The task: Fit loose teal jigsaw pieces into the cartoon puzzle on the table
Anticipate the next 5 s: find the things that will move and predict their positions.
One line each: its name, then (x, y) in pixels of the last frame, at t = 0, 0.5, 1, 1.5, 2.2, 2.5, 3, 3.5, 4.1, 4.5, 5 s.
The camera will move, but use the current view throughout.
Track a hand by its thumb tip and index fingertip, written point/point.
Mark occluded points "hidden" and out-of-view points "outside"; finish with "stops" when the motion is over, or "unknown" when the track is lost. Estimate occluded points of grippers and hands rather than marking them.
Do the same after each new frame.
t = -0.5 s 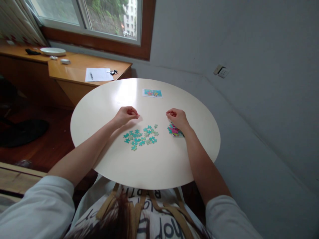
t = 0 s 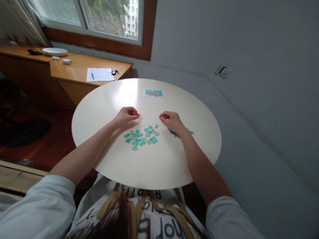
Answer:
pile of loose teal jigsaw pieces: (142, 137) (142, 137) (142, 137) (143, 137) (141, 131) (140, 129) (142, 128) (144, 132) (147, 131) (145, 127) (145, 127)
left hand: (139, 118)/(136, 115) (141, 115)/(135, 115) (145, 116)/(144, 117) (160, 147)/(165, 136) (154, 135)/(162, 131) (154, 130)/(161, 126) (138, 144)/(149, 130) (142, 133)/(146, 119) (145, 125)/(146, 113) (143, 120)/(145, 110) (143, 119)/(146, 111)
right hand: (160, 118)/(159, 119) (155, 123)/(153, 124) (178, 107)/(176, 107) (205, 102)/(202, 101) (192, 104)/(190, 104) (188, 105)/(186, 105) (178, 107)/(175, 107) (161, 119)/(159, 107) (153, 126)/(155, 116) (159, 123)/(156, 121) (158, 122)/(156, 120)

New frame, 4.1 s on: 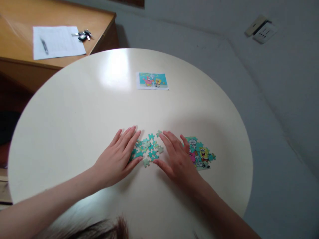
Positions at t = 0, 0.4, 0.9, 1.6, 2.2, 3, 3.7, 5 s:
pile of loose teal jigsaw pieces: (145, 149) (128, 130) stops
left hand: (141, 157)/(142, 133) (137, 151)/(140, 129) (137, 149)/(141, 129) (135, 136)/(141, 120) (131, 123)/(138, 110) (125, 111)/(125, 114) (120, 116)/(124, 116) (117, 130)/(119, 125)
right hand: (155, 158)/(157, 137) (164, 152)/(160, 148) (163, 153)/(160, 146) (160, 138)/(157, 134) (158, 131)/(155, 126) (160, 129)/(156, 124) (161, 129)/(156, 124) (161, 134)/(153, 133)

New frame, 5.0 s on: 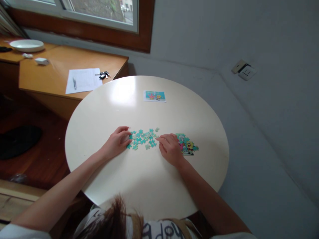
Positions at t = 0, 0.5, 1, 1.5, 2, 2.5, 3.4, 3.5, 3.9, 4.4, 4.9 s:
right hand: (161, 141)/(156, 141) (156, 144)/(152, 144) (150, 146)/(145, 139) (141, 141)/(139, 139) (142, 141)/(139, 134) (144, 138)/(141, 133) (140, 133)/(141, 133) (141, 133)/(141, 131) (141, 133)/(142, 132) (140, 133)/(140, 133) (140, 133)/(138, 129)

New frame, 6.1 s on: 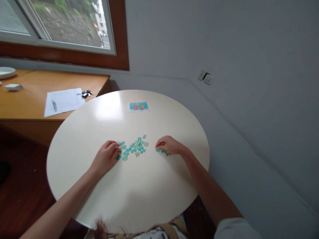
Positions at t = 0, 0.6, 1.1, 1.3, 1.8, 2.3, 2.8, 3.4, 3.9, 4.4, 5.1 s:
pile of loose teal jigsaw pieces: (133, 148) (133, 148) (133, 148) (133, 148) (133, 148) (133, 148) (133, 148) (133, 148) (132, 147) (125, 145) (113, 143)
partly assembled cartoon puzzle: (167, 150) (167, 150) (167, 150) (167, 150) (167, 150) (167, 150) (167, 150) (167, 150) (168, 146) (165, 144) (159, 138)
teal jigsaw piece: (158, 150) (158, 152) (159, 151) (159, 151) (159, 151) (159, 151) (159, 151) (159, 151) (159, 150) (156, 148) (149, 142)
left hand: (118, 148)/(121, 148) (118, 149)/(120, 149) (117, 148)/(120, 148) (117, 149)/(120, 148) (117, 149)/(120, 148) (117, 149)/(120, 149) (118, 149)/(121, 148) (122, 153)/(126, 148) (147, 155)/(151, 145) (139, 147)/(141, 139) (136, 144)/(138, 136)
right hand: (158, 149)/(156, 150) (158, 150)/(156, 152) (159, 149)/(157, 151) (159, 149)/(158, 151) (159, 149)/(157, 150) (168, 145)/(166, 146) (167, 146)/(166, 136) (171, 142)/(168, 135) (166, 146)/(168, 135) (158, 151)/(161, 138) (171, 131)/(170, 124)

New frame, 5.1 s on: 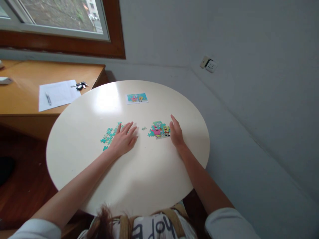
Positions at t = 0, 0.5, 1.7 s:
left hand: (136, 136)/(137, 128) (143, 136)/(144, 128) (129, 136)/(131, 129)
right hand: (171, 122)/(170, 115) (176, 121)/(173, 116) (170, 114)/(172, 110)

